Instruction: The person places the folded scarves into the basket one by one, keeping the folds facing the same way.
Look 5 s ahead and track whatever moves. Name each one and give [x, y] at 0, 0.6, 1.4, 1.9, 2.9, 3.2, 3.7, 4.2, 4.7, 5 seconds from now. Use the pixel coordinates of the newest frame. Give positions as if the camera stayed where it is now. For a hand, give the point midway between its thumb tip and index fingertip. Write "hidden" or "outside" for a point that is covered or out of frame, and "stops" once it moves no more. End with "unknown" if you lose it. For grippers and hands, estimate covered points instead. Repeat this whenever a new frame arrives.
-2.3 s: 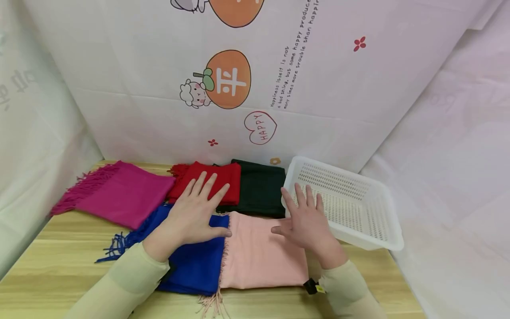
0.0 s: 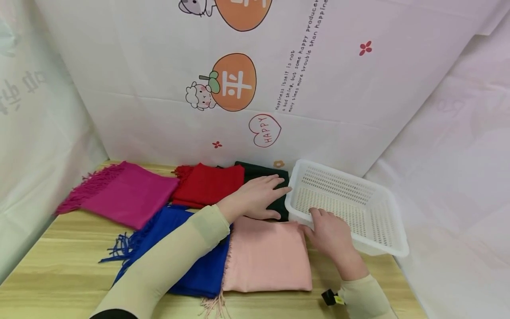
left hand: [290, 202] [300, 206] [297, 211] [296, 211] [297, 212] [298, 214] [301, 218] [301, 220] [306, 225] [306, 226]
right hand: [312, 219] [314, 221] [314, 224] [316, 226] [318, 226] [319, 227] [321, 228] [324, 230] stops

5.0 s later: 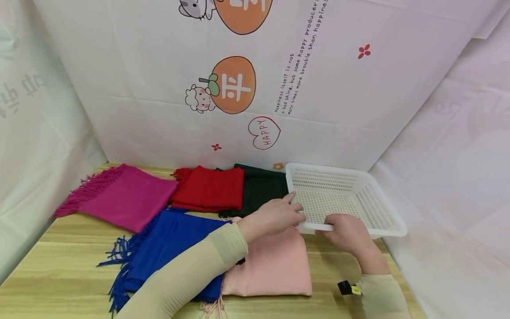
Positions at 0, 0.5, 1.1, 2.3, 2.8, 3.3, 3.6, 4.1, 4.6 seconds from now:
left hand: [305, 226] [305, 226] [305, 225] [297, 216] [286, 209] [269, 196] [255, 196] unknown
right hand: [326, 233] [327, 234] [327, 233] [316, 222] [313, 216] [307, 217] [304, 218] [293, 221] [281, 223]

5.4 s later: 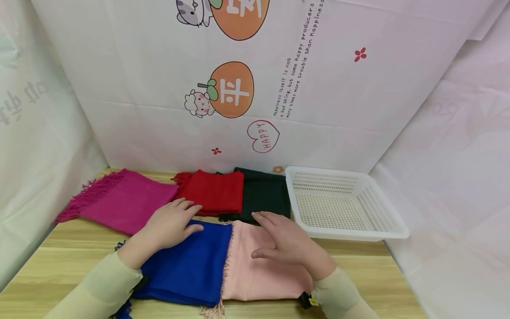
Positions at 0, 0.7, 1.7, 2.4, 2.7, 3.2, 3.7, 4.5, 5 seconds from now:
left hand: [206, 218] [195, 226] [190, 229] [192, 227] [192, 225] [192, 226] [193, 229] [189, 232] [184, 231]
right hand: [258, 234] [240, 239] [223, 236] [220, 238] [220, 239] [217, 241] [215, 245] [218, 245] [218, 240]

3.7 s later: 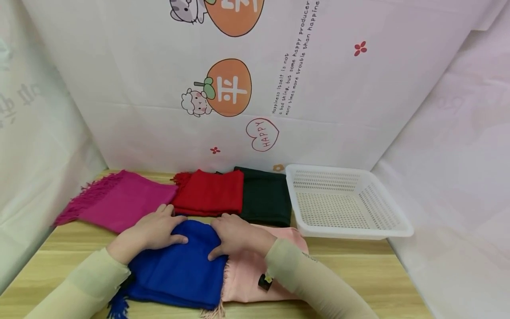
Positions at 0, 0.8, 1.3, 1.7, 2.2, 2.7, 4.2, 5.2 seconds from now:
left hand: [192, 231] [188, 233] [183, 233] [180, 230] [167, 242] [163, 251] [165, 249] [177, 238]

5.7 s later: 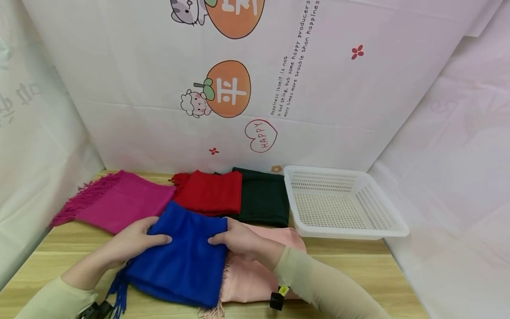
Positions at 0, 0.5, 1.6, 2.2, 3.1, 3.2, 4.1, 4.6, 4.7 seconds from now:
folded blue scarf: [182, 254] [185, 235] [224, 214] [256, 207] [297, 197] [300, 195] [322, 191] [330, 191] [331, 192]
left hand: [172, 228] [172, 210] [203, 196] [236, 193] [276, 184] [279, 182] [296, 180] [305, 182] [306, 182]
right hand: [212, 233] [217, 214] [255, 190] [282, 184] [318, 175] [321, 174] [339, 170] [348, 168] [349, 169]

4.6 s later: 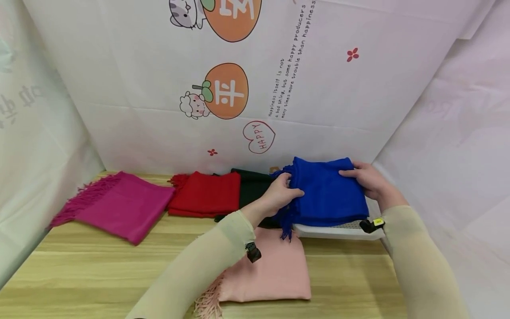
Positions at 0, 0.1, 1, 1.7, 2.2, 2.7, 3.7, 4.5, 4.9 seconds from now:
folded blue scarf: [327, 191] [327, 192] [331, 199] [333, 202] [334, 205] [333, 207] stops
left hand: [302, 182] [303, 182] [312, 188] [318, 194] [320, 196] [322, 201] [323, 198] [278, 191] [260, 197]
right hand: [345, 169] [346, 169] [346, 180] [347, 186] [350, 189] [356, 195] [341, 182] [313, 184] [301, 193]

